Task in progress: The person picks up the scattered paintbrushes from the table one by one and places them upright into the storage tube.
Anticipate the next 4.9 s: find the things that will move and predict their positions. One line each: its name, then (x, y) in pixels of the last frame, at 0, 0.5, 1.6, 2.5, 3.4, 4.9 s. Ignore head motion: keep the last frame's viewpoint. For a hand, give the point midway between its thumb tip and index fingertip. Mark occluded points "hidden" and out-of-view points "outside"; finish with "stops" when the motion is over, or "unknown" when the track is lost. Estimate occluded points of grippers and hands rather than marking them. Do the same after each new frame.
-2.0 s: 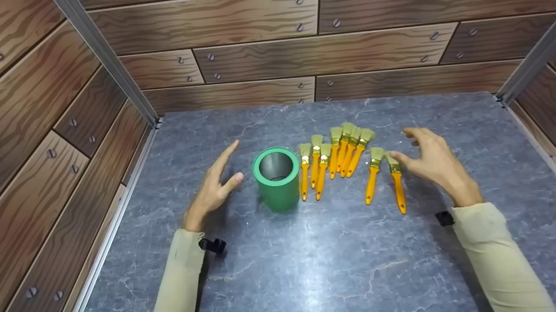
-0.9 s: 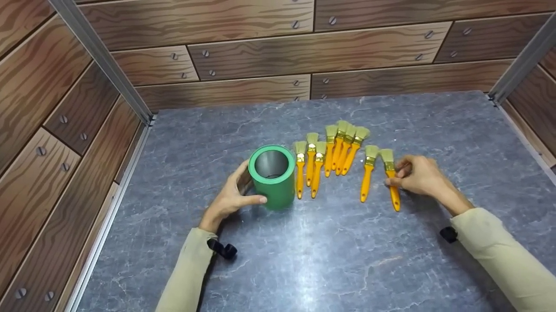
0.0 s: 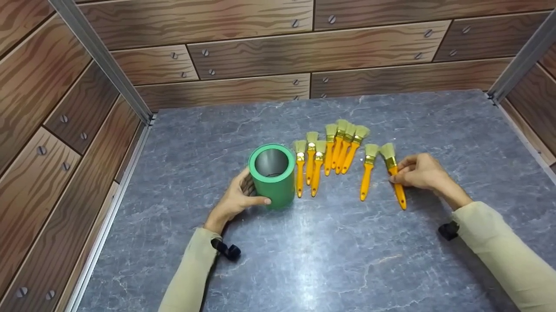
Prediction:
orange-handled paintbrush: (396, 176) (387, 153) (312, 125) (273, 148) (268, 169) (268, 169)
right hand: (397, 179) (389, 157) (319, 134) (280, 152) (298, 151) (362, 169)

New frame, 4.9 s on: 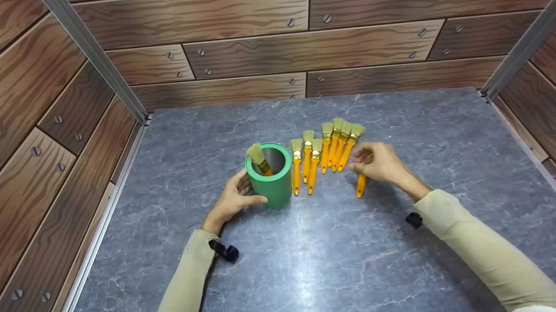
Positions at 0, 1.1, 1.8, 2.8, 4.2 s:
orange-handled paintbrush: (362, 176) (363, 169) (366, 155) (335, 132) (289, 124)
right hand: (358, 167) (369, 178) (369, 166) (339, 147) (297, 140)

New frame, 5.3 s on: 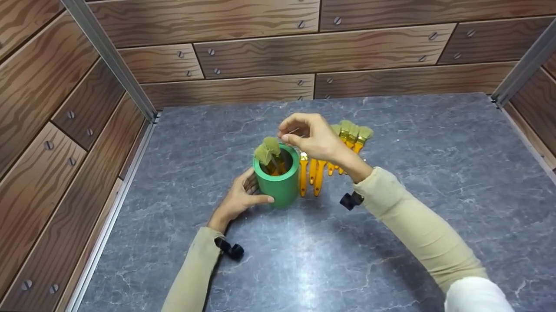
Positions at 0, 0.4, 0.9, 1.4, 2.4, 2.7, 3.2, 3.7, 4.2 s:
orange-handled paintbrush: (357, 149) (357, 149) (357, 149) (357, 149) (359, 152) (362, 152) (365, 152) (368, 152) (369, 147)
right hand: (288, 140) (298, 139) (325, 138) (344, 140) (362, 155) (365, 156) (367, 156) (372, 157) (374, 154)

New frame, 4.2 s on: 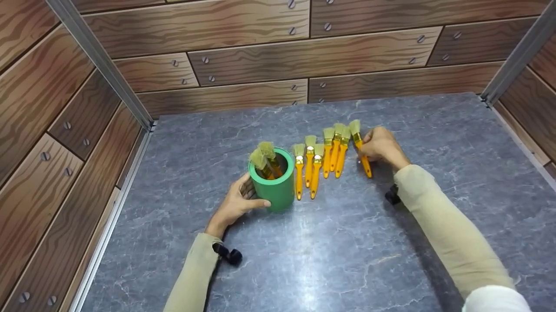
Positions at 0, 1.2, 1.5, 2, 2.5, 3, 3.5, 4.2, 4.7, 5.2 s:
orange-handled paintbrush: (361, 149) (317, 122) (308, 123) (290, 129) (275, 143) (268, 171) stops
right hand: (368, 156) (325, 130) (316, 131) (298, 136) (283, 148) (277, 157) (292, 151) (322, 145) (341, 149) (350, 158)

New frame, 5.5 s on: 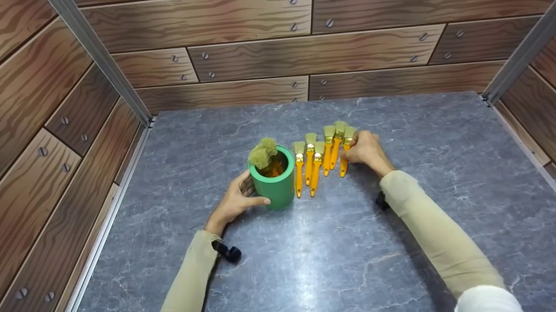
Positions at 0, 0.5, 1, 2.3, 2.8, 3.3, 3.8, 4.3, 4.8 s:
orange-handled paintbrush: (347, 152) (347, 152) (350, 145) (315, 120) (295, 125) (278, 140) (272, 161) (270, 173) (270, 173)
right hand: (353, 157) (354, 159) (355, 152) (321, 133) (303, 136) (286, 147) (279, 153) (285, 152) (300, 145)

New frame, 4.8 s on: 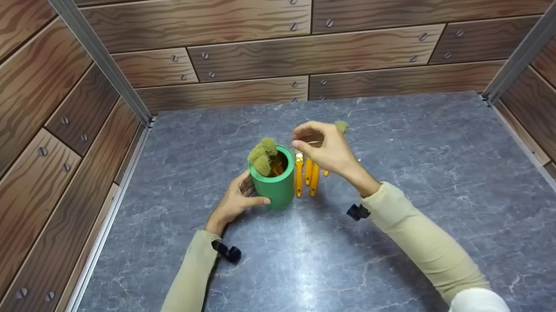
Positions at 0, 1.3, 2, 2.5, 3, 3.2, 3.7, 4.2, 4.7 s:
orange-handled paintbrush: (341, 132) (341, 132) (339, 144) (338, 143) (340, 140) (341, 136) (335, 125) (322, 119) (303, 120)
right hand: (300, 145) (338, 144) (343, 153) (344, 153) (345, 150) (346, 146) (340, 135) (328, 130) (312, 133)

